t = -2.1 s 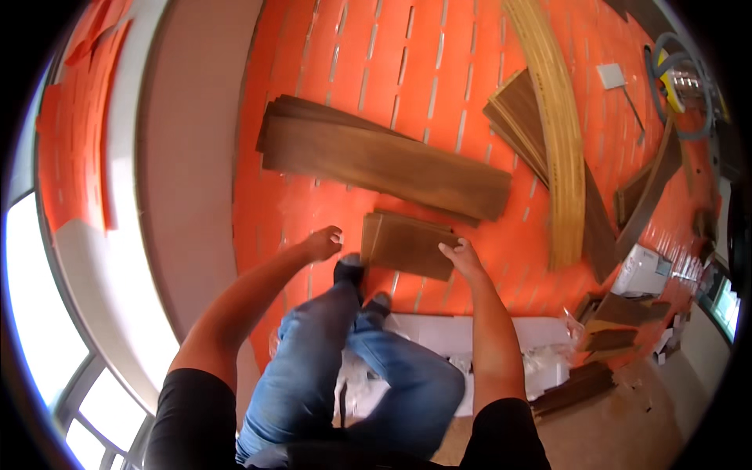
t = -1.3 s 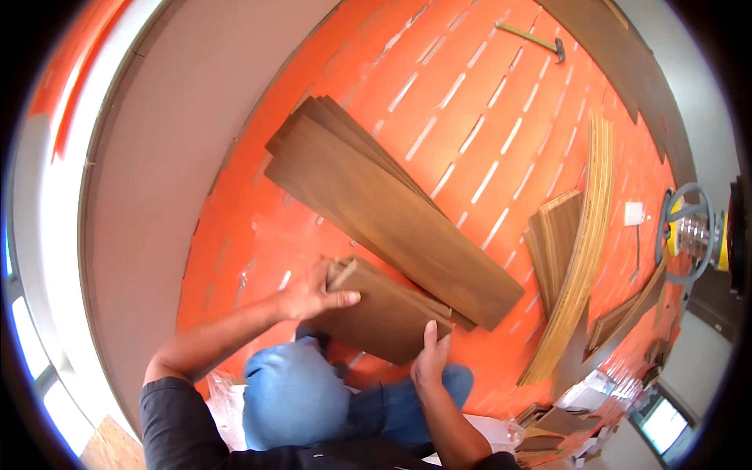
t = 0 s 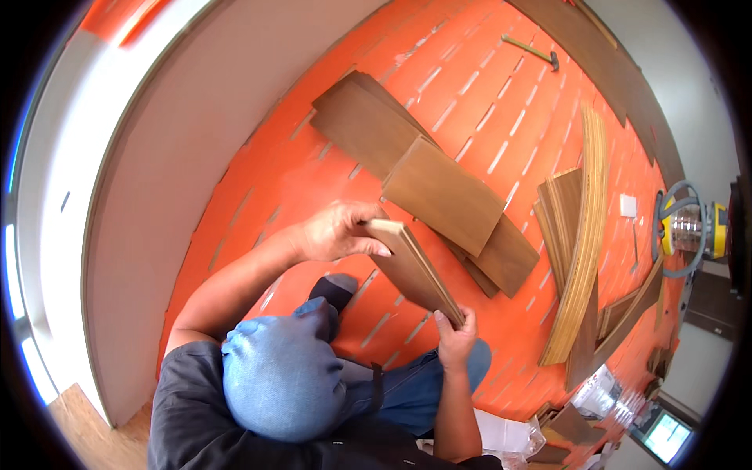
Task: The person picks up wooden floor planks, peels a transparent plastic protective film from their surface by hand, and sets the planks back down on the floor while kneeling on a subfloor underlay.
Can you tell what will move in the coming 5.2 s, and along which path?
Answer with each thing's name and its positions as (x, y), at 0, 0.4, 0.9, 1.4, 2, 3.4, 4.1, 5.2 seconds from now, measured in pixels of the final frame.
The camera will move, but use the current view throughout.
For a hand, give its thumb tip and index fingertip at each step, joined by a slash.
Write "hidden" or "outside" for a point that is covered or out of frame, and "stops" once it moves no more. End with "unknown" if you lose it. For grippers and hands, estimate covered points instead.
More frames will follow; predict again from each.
short wooden plank with printed yellow underside: (415, 273) (371, 299) (318, 296) (331, 223) (371, 270) (375, 274) (373, 272) (369, 261)
left hand: (385, 252)/(386, 230) (350, 304)/(351, 282) (334, 262)/(369, 221) (296, 180)/(291, 172) (363, 274)/(365, 266) (372, 274)/(365, 267) (371, 273)/(368, 266) (379, 266)/(384, 245)
right hand: (436, 311)/(448, 303) (394, 310)/(410, 290) (350, 303)/(317, 301) (358, 298)/(368, 266) (407, 298)/(410, 280) (422, 302)/(415, 291) (421, 300)/(415, 291) (432, 277)/(435, 280)

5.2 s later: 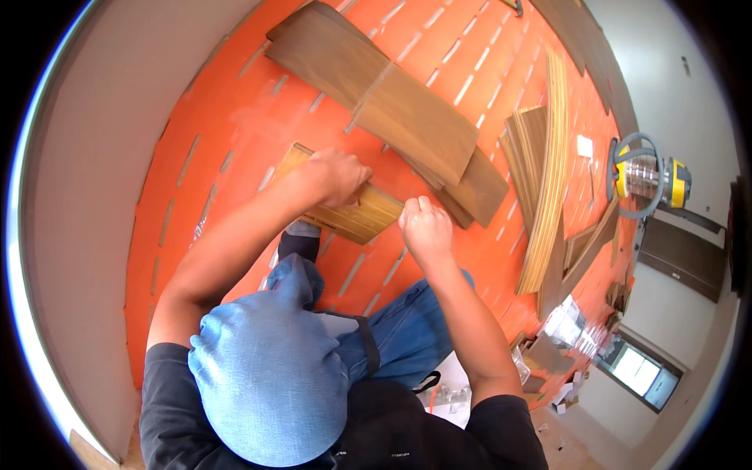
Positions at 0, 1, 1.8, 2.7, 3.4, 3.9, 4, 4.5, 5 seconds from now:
short wooden plank with printed yellow underside: (341, 200) (328, 191) hidden hidden (335, 177) (326, 172) (326, 175) (322, 176) (323, 181)
transparent plastic film: hidden hidden hidden (378, 196) (416, 212) (340, 190) (331, 191) (347, 180) (361, 170)
left hand: (353, 204)/(356, 181) (348, 239)/(369, 191) unknown
right hand: (411, 210)/(414, 214) (398, 196)/(410, 199) (393, 204)/(399, 207) (378, 208)/(387, 214) (412, 222)/(410, 240) (342, 174)/(361, 190) (348, 162)/(373, 174) (362, 168)/(372, 176) (363, 171)/(379, 181)

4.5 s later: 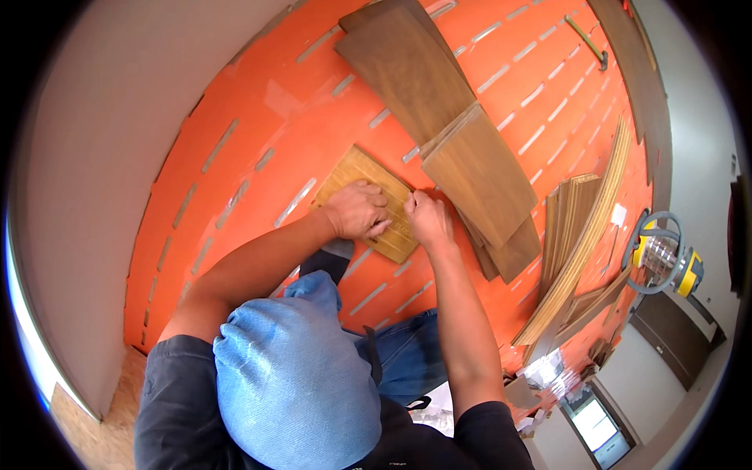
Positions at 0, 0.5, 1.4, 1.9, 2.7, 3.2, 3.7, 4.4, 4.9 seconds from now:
short wooden plank with printed yellow underside: (369, 200) (368, 204) (370, 206) (387, 212) (389, 221) (383, 228) (387, 225) (384, 223) (395, 285)
transparent plastic film: (393, 210) (409, 200) (389, 196) (412, 198) (407, 221) (402, 215) (417, 232) hidden hidden
left hand: (387, 223)/(375, 221) (388, 226)/(375, 223) (380, 230)/(373, 224) (376, 205)/(361, 211) (395, 218)/(380, 214) (389, 219)/(376, 216) (401, 203)/(391, 209) (373, 170)/(362, 154) (383, 295)/(380, 268)
right hand: (410, 197)/(416, 205) (411, 203)/(424, 216) (385, 211)/(398, 223) (414, 202)/(412, 222) (413, 188)/(417, 209) (405, 198)/(402, 214) (406, 241)/(400, 242) (402, 220)/(413, 211) (428, 289)/(430, 286)

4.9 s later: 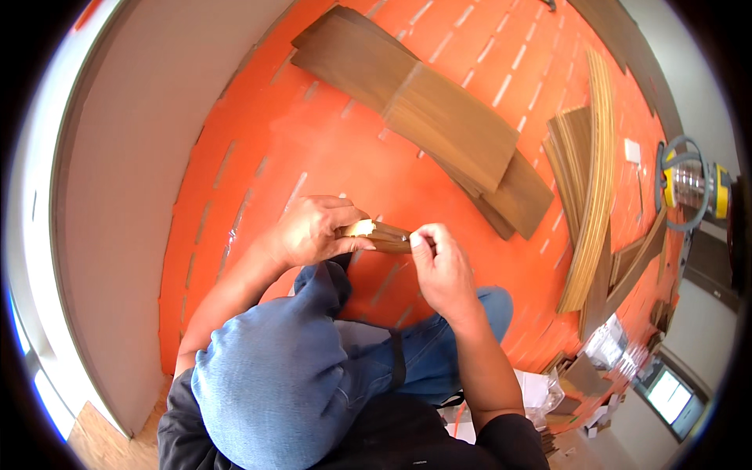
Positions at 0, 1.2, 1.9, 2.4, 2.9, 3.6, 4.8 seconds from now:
short wooden plank with printed yellow underside: (378, 235) (394, 247) (380, 240) (373, 229) (363, 222) (370, 225) (367, 214)
transparent plastic film: hidden (413, 253) (397, 244) (399, 219) (382, 210) (382, 211) (364, 203)
left hand: (369, 248)/(363, 223) (380, 258)/(377, 234) (375, 246)/(360, 225) (371, 231)/(356, 208) (368, 217)/(357, 199) (364, 216)/(348, 202) (358, 203)/(356, 187)
right hand: (417, 236)/(421, 237) (412, 257)/(430, 268) (395, 251)/(404, 252) (382, 224)/(414, 232) (379, 218)/(391, 230) (383, 219)/(414, 231) (365, 212)/(377, 223)

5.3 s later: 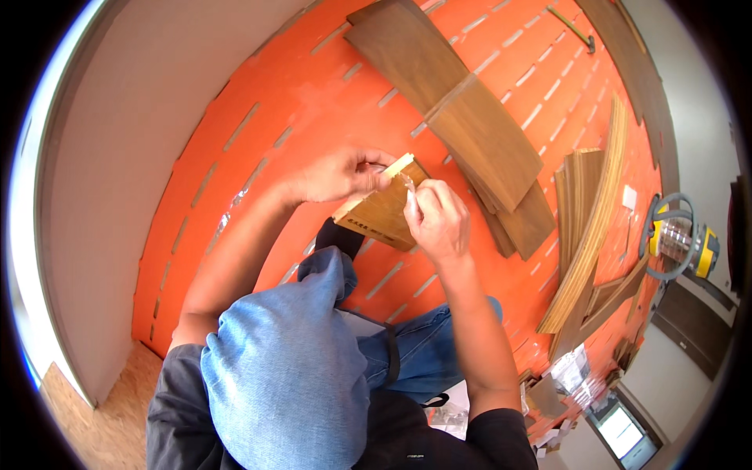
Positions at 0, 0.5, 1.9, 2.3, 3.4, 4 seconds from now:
short wooden plank with printed yellow underside: (385, 209) (371, 212) (389, 218) (391, 216) (396, 210) (384, 189)
transparent plastic film: (409, 188) (371, 187) (366, 263) (398, 235) (348, 229) (455, 245)
left hand: (387, 173)/(392, 170) (384, 158)/(362, 174) (356, 179)/(339, 190) (351, 188)/(342, 196) (348, 223)/(349, 212) (328, 167)/(318, 168)
right hand: (411, 194)/(419, 200) (379, 201)/(384, 200) (394, 283)/(400, 285) (404, 230)/(404, 232) (348, 236)/(349, 239) (466, 249)/(463, 248)

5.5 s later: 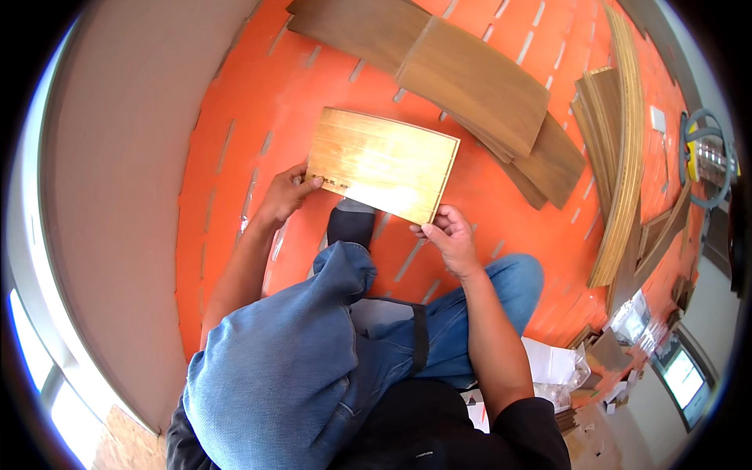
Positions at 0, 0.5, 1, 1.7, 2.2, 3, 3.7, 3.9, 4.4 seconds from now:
short wooden plank with printed yellow underside: (382, 163) (386, 164) (396, 171) stops
left hand: (323, 179)/(319, 171) (326, 188)/(324, 179) (338, 196)/(332, 188) stops
right hand: (425, 224)/(424, 210) (437, 214)/(435, 203) (433, 211)/(435, 204) (425, 209)/(434, 204) stops

